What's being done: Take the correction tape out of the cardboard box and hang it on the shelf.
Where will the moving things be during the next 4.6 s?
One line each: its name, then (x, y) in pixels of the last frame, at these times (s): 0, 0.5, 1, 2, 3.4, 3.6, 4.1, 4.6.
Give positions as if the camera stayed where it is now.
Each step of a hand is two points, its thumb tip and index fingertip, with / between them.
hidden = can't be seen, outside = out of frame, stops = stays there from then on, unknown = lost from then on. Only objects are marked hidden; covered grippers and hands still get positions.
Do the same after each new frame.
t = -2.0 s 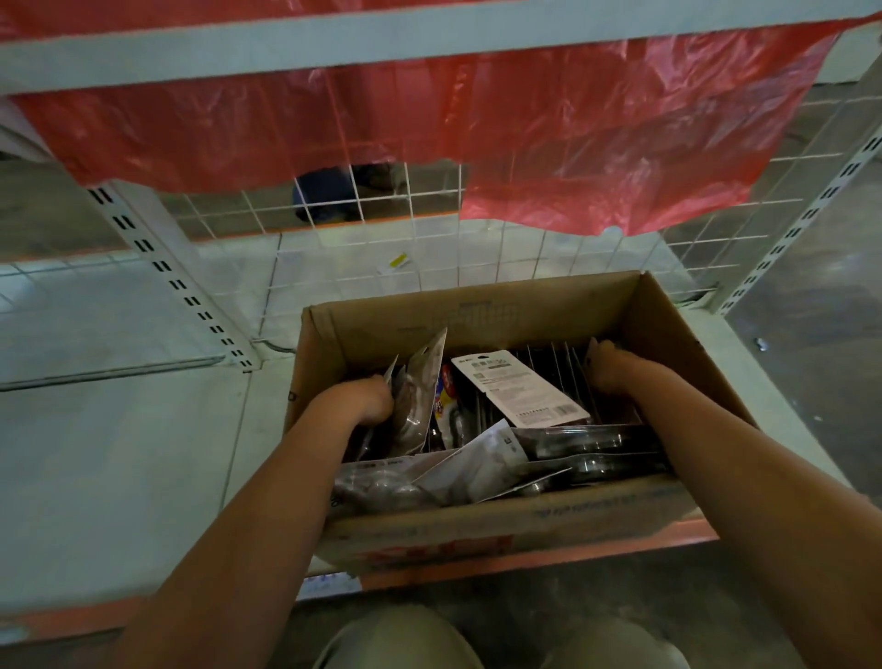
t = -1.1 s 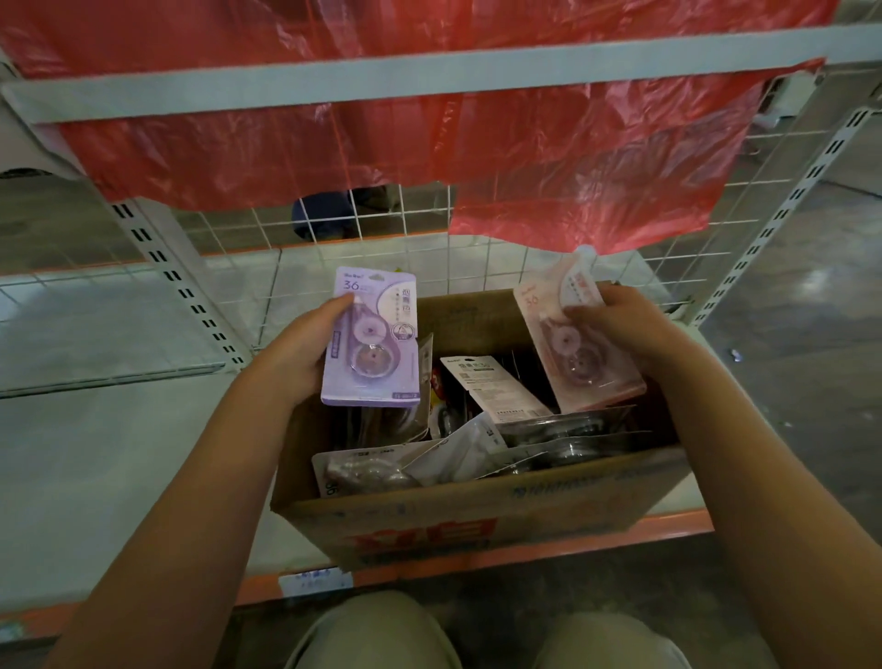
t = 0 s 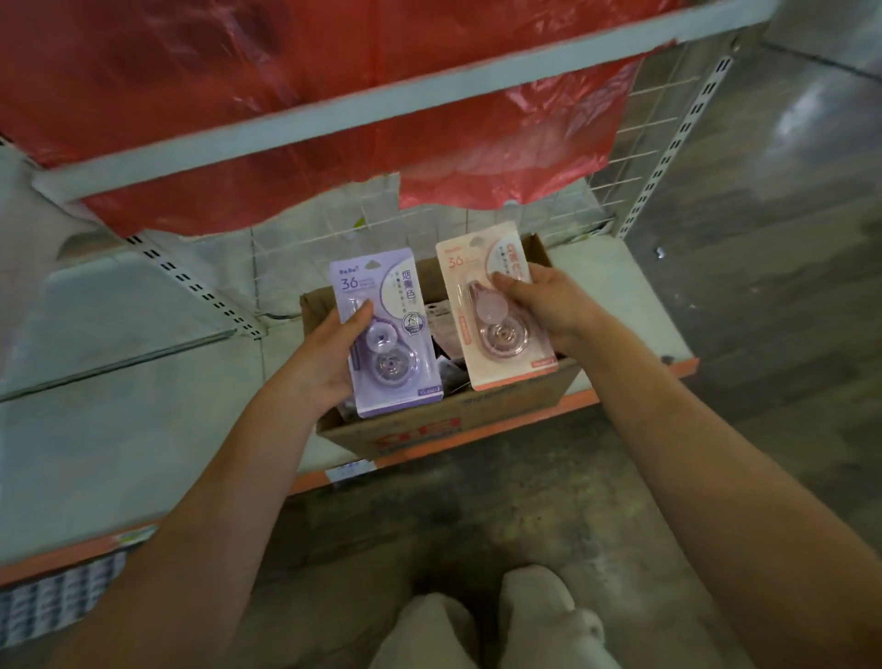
purple correction tape pack: (386, 332) (307, 421) hidden hidden hidden hidden hidden hidden
peach correction tape pack: (496, 306) (508, 380) hidden hidden hidden hidden hidden hidden
left hand: (372, 305)/(390, 295) (290, 365)/(326, 355) unknown
right hand: (487, 279)/(483, 285) (500, 324)/(486, 329) unknown

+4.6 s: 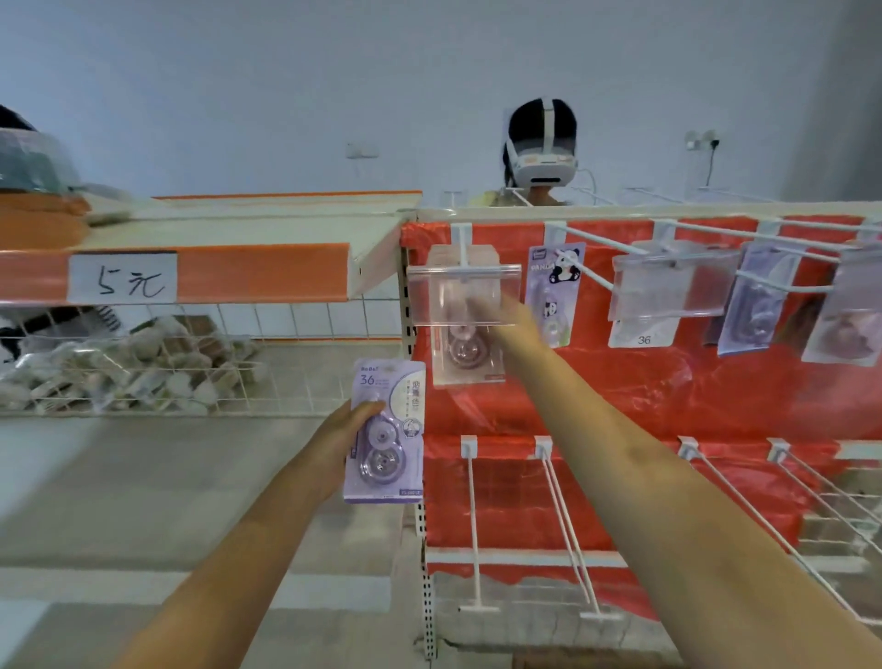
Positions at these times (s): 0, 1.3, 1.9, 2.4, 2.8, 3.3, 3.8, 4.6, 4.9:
purple correction tape pack: (386, 430) (476, 497) (776, 494) outside outside outside (862, 346) (755, 301) (746, 295)
peach correction tape pack: (466, 320) (446, 316) stops
left hand: (386, 401)/(396, 399) (478, 468)/(488, 464) (793, 465)/(799, 461) outside outside outside outside/(880, 334) (768, 288)/(756, 297) (744, 349)/(721, 356)
right hand: (468, 297)/(466, 297) (581, 435)/(581, 438) (865, 462)/(846, 461) outside outside outside outside (804, 411)/(794, 418) (808, 414)/(800, 424)

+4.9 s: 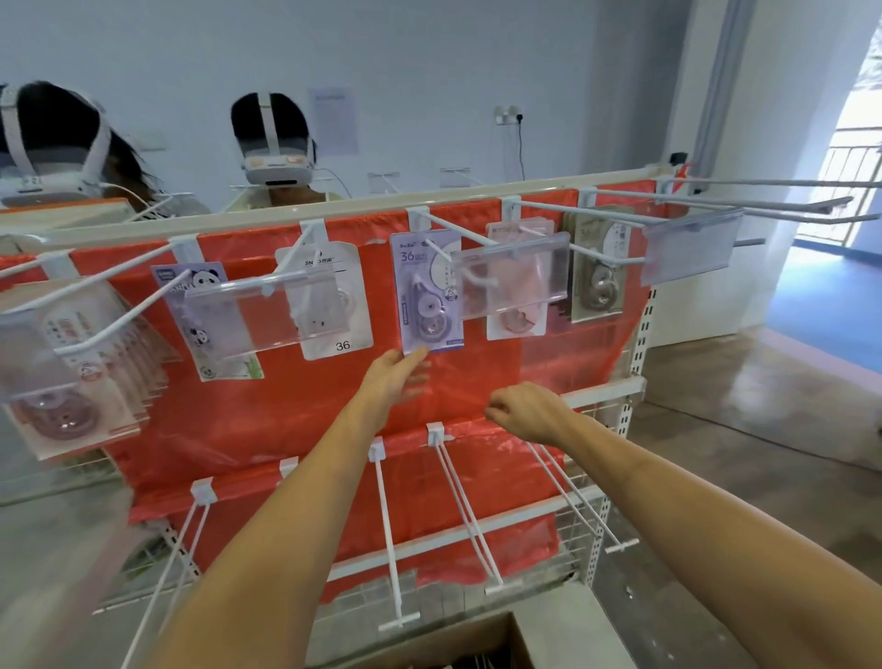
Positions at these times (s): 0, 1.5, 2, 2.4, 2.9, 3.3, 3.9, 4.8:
left hand: (428, 348)/(423, 355) outside outside outside outside outside outside outside
right hand: (487, 402)/(492, 409) outside outside outside outside outside outside outside

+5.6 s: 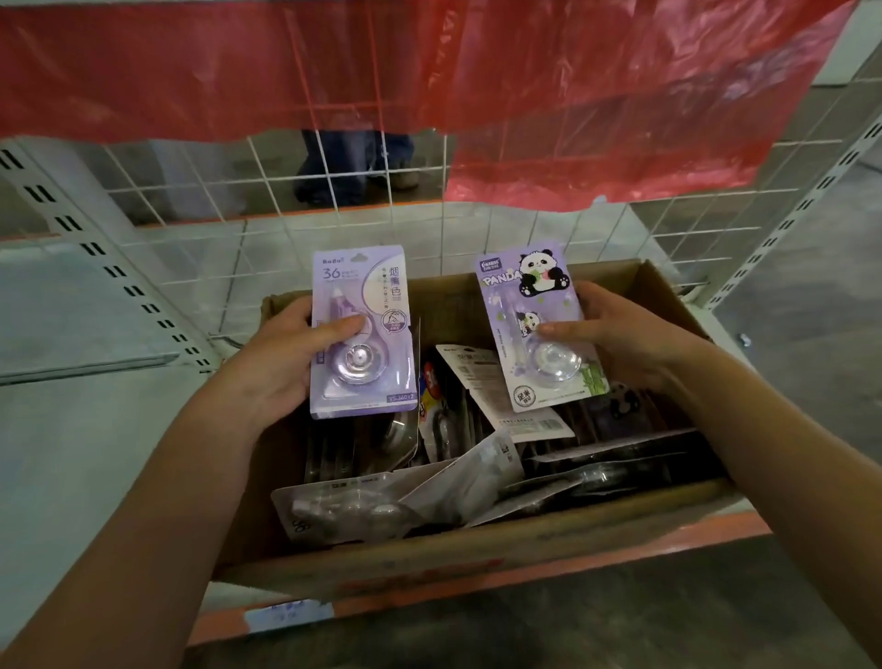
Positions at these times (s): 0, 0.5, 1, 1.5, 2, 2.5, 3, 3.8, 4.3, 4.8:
purple correction tape pack: (362, 331) (378, 345) (351, 391) hidden hidden hidden hidden hidden hidden hidden
panda correction tape pack: (542, 327) (546, 339) (616, 364) outside hidden hidden hidden hidden hidden hidden
left hand: (369, 322)/(371, 300) (381, 337)/(385, 316) (347, 383)/(369, 352) unknown
right hand: (537, 332)/(527, 300) (543, 347)/(531, 325) (614, 381)/(596, 347) unknown

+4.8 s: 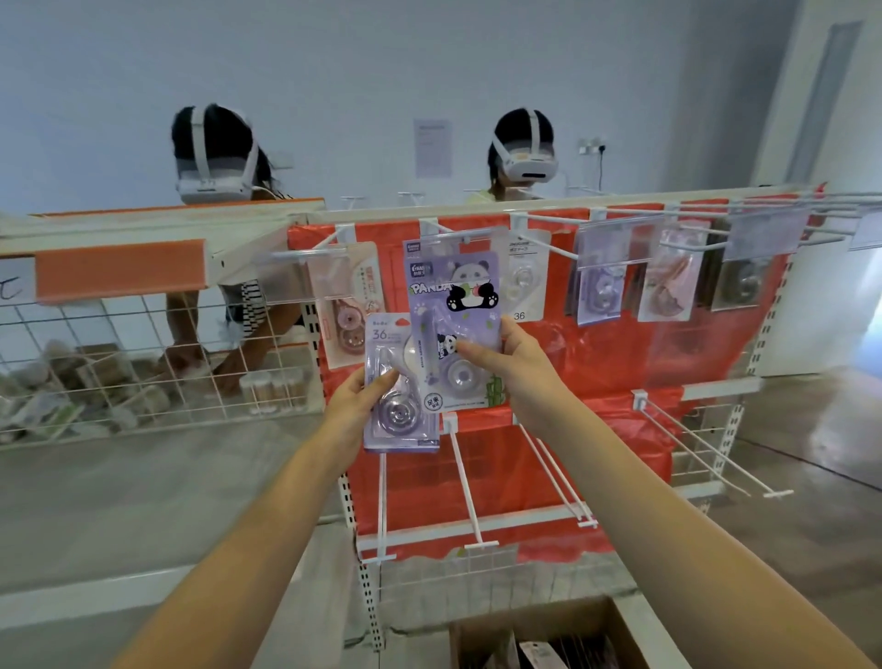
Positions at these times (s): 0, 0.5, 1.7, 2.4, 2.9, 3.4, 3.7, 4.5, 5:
purple correction tape pack: (401, 382) (404, 379) (401, 438) (513, 404) (651, 358) (674, 310) (654, 313) (593, 286) (591, 282)
panda correction tape pack: (458, 332) (464, 331) (438, 291) (427, 289) stops
left hand: (401, 374)/(399, 363) (402, 370)/(402, 361) (402, 425)/(399, 417) (516, 396)/(512, 390) (666, 352)/(665, 343) (708, 301)/(690, 294) (688, 300)/(676, 300) (608, 286)/(599, 289) (603, 288)/(596, 293)
right hand: (454, 347)/(455, 319) (462, 343)/(461, 315) (426, 298)/(443, 308) (593, 375)/(588, 369) (730, 346)/(721, 339) (744, 344)/(725, 335) (735, 360)/(721, 358) (661, 346)/(646, 348) (647, 353)/(633, 357)

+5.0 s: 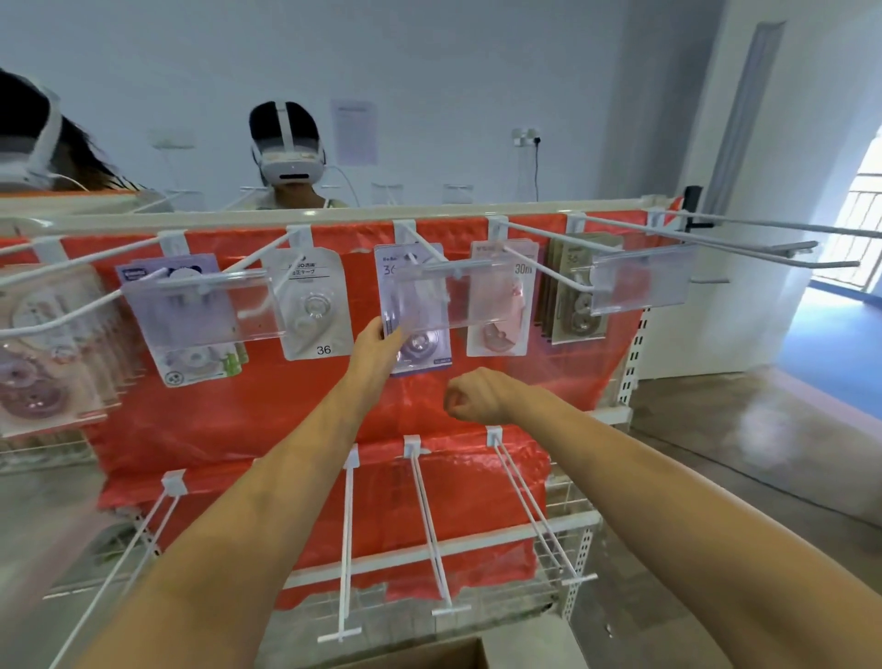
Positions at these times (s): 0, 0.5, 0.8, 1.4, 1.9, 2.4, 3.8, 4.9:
left hand: (411, 322)/(409, 327) (397, 403)/(383, 396) (383, 475)/(378, 469) (333, 620)/(327, 599) outside outside outside outside
right hand: (456, 404)/(448, 406) (467, 413)/(463, 410) (446, 456)/(444, 451) (413, 602)/(413, 589) outside outside outside outside

